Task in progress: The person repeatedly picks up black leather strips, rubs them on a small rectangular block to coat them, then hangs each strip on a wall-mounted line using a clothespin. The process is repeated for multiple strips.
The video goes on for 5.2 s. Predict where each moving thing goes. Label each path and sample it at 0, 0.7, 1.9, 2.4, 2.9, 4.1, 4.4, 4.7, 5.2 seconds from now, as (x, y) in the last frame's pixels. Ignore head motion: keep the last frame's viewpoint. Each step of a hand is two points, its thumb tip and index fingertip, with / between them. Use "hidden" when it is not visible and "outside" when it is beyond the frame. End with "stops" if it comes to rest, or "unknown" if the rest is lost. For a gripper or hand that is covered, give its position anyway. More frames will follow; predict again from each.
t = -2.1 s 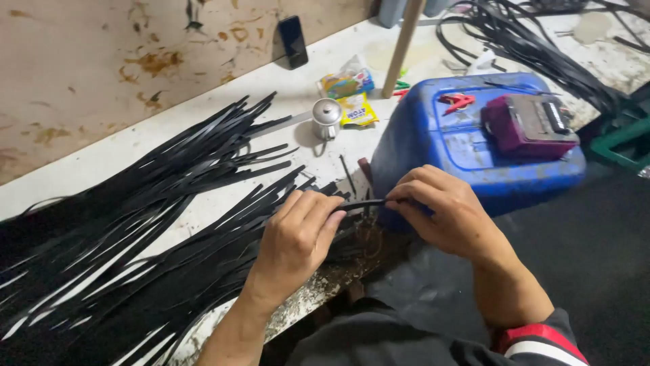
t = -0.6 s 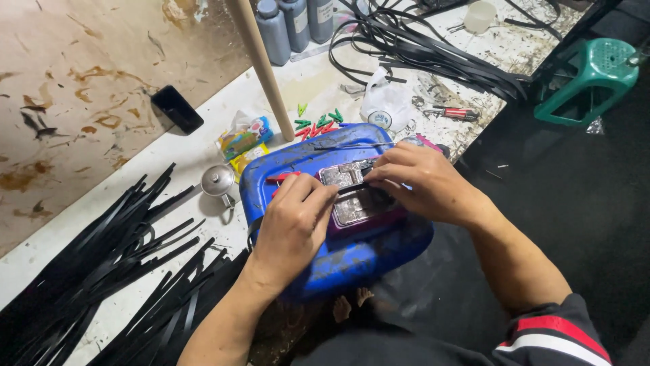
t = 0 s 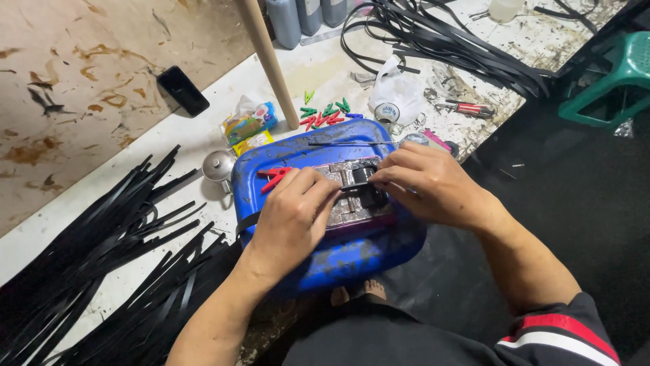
black leather strip: (353, 187) (374, 183) (370, 183) (371, 187) (376, 189) (374, 189) (383, 188) (378, 190) (384, 189)
left hand: (338, 191)/(340, 190) (352, 192)/(353, 196) (359, 193)/(360, 199) stops
right hand: (376, 181)/(375, 183) (400, 173)/(400, 179) (381, 182)/(380, 187) (382, 185)/(384, 188) (390, 185)/(395, 188) (383, 188)/(388, 189) (404, 189)/(411, 192) (393, 187)/(400, 188) (409, 186)/(413, 188)

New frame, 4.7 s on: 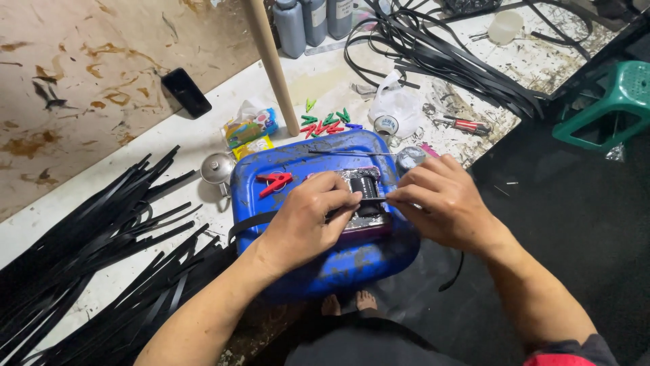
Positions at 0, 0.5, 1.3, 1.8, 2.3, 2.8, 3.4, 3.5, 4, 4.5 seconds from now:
right hand: (388, 198)/(394, 200) (403, 198)/(407, 200) (386, 198)/(392, 199) (398, 199)/(404, 201) (398, 201)/(405, 202) (400, 198)/(407, 199) (372, 199)/(378, 201) (381, 201)/(387, 203) (393, 199)/(400, 201) (404, 202)/(409, 203)

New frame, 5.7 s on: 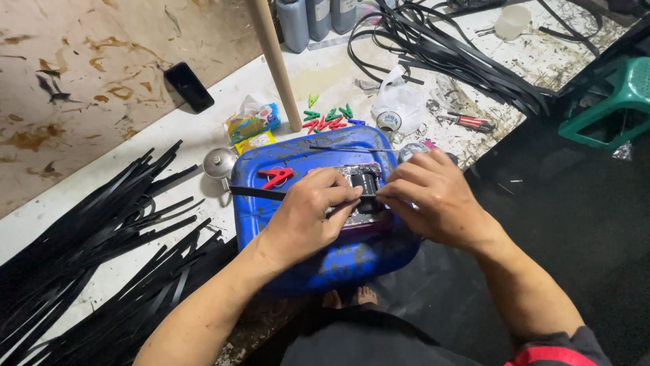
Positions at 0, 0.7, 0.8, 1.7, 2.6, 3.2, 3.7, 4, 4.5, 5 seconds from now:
black leather strip: (370, 195) (371, 195) (365, 195) (372, 195) (393, 195) (402, 216) (383, 296) outside outside outside
left hand: (357, 198)/(361, 201) (354, 197)/(360, 198) (355, 198)/(359, 197) (357, 201)/(364, 198) (388, 238)/(389, 190) (396, 229)/(388, 230) (375, 287)/(369, 305) outside outside outside
right hand: (378, 195)/(386, 197) (384, 198)/(390, 193) (373, 194)/(379, 195) (380, 192)/(388, 194) (402, 193)/(406, 193) (409, 217)/(417, 215) (383, 293)/(396, 293) outside outside outside

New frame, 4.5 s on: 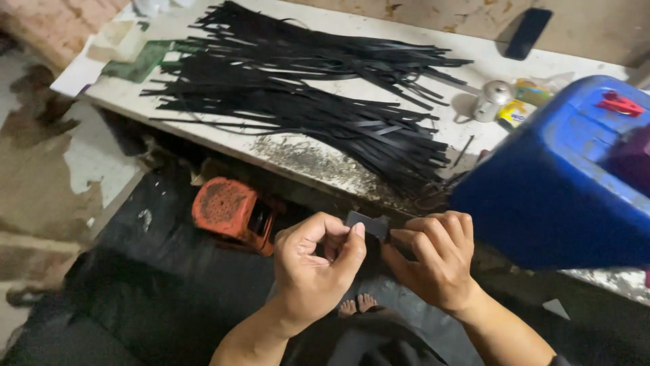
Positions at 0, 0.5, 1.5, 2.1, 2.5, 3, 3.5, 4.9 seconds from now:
black leather strip: (370, 226) (278, 255) (117, 195) (24, 82) outside outside outside hidden
left hand: (362, 226)/(346, 251) (242, 276)/(240, 310) (17, 310)/(23, 327) outside/(2, 203) outside outside outside unknown
right hand: (385, 232)/(399, 238) (318, 241)/(329, 237) (182, 142)/(189, 147) (34, 70)/(56, 78) outside/(0, 52) outside outside unknown

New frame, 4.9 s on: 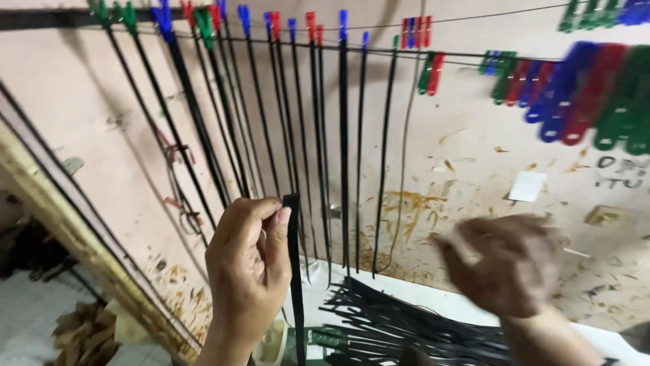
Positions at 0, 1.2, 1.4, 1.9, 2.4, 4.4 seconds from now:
black leather strip: (297, 290) (318, 260) (305, 264) (290, 257) (288, 234) (182, 216)
large blue clothespin: (565, 91) (311, 53) (298, 51) (290, 35) (284, 46) (137, 34)
left hand: (282, 213)/(283, 214) (322, 163)/(322, 167) (308, 163)/(308, 166) (290, 151)/(292, 149) (280, 117)/(283, 127) (169, 215)/(191, 210)
right hand: (434, 233)/(467, 233) (288, 50)/(283, 5) (292, 85)/(279, 4) (273, 31)/outside (286, 15)/(277, 14) (177, 30)/(155, 20)

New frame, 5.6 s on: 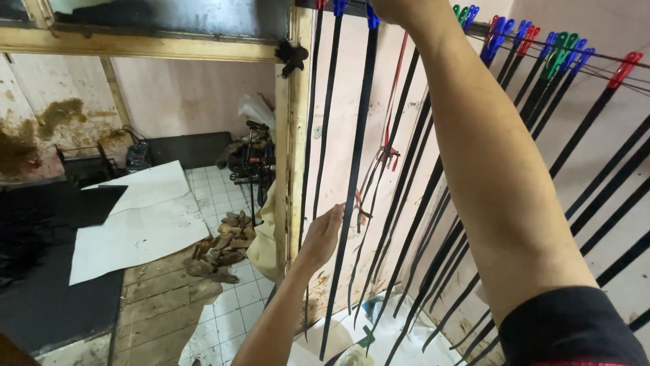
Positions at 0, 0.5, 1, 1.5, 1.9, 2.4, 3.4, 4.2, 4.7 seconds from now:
black leather strip: (351, 190) (345, 189) (341, 187) (346, 176) (346, 176) (346, 176) hidden hidden hidden
left hand: (336, 204)/(347, 205) (330, 202)/(340, 203) (334, 211)/(333, 205) (364, 275)/(362, 251) outside/(404, 346) outside outside outside outside

